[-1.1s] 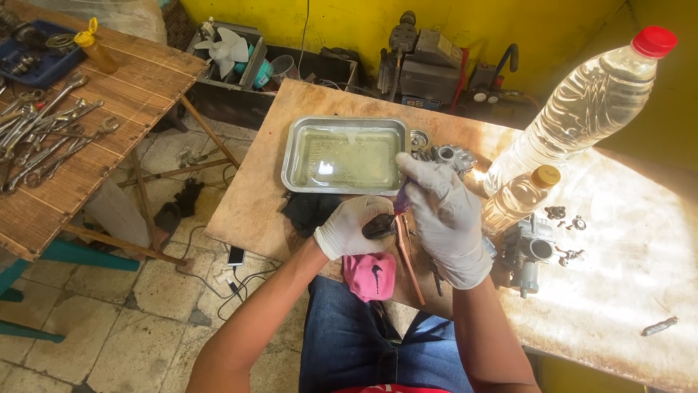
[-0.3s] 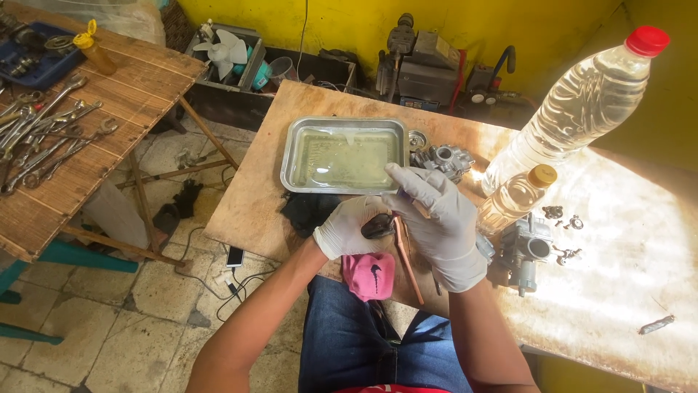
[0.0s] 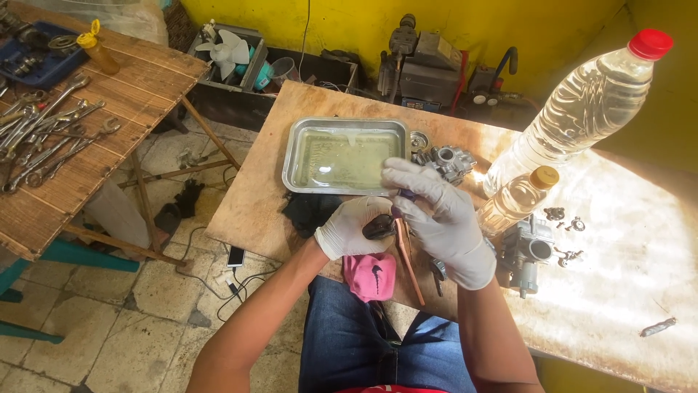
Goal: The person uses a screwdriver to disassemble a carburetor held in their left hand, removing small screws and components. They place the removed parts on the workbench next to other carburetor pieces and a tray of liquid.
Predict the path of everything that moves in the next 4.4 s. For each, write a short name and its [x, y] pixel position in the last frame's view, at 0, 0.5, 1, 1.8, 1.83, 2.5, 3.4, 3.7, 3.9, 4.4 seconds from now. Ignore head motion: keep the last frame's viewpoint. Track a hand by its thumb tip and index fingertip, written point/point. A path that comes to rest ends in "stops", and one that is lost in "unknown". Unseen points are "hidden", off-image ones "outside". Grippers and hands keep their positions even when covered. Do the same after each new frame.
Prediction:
purple-handled screwdriver: [404, 199] [402, 207] [404, 200] [411, 198] [412, 199] [396, 214] [392, 220] [427, 198] [470, 221] [460, 220]
left hand: [395, 240]/[398, 216] [390, 240]/[396, 217] [391, 237]/[394, 217] [391, 238]/[397, 215] [391, 238]/[397, 215] [395, 241]/[387, 176] [392, 246]/[388, 184] [391, 250]/[390, 181] [393, 256]/[400, 190] [395, 259]/[409, 187]
right hand: [389, 198]/[385, 170] [397, 200]/[396, 164] [403, 194]/[398, 162] [397, 195]/[406, 157] [401, 194]/[411, 156] [385, 230]/[376, 198] [379, 231]/[384, 211] [406, 203]/[405, 207] [479, 181]/[449, 198] [495, 185]/[438, 199]

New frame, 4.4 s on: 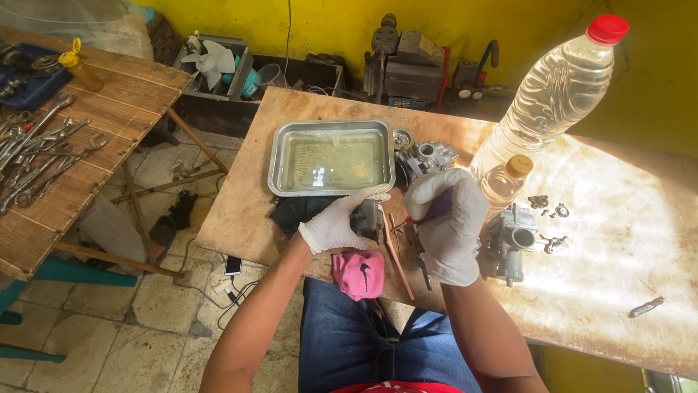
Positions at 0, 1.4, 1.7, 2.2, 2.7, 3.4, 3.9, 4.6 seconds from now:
purple-handled screwdriver: [432, 211] hidden hidden hidden hidden [374, 197] [375, 197] [383, 199]
left hand: [380, 255]/[389, 183] [378, 248]/[382, 204] [376, 239]/[380, 204] [376, 239]/[380, 204] [374, 245]/[383, 202] [373, 247]/[381, 199] [373, 252]/[382, 195] [375, 253]/[385, 198]
right hand: [461, 175]/[410, 192] [398, 168]/[374, 205] [393, 176]/[371, 214] [370, 213]/[389, 232] [363, 209]/[391, 231] [370, 194]/[371, 158] [375, 189]/[374, 165] [368, 203]/[383, 170]

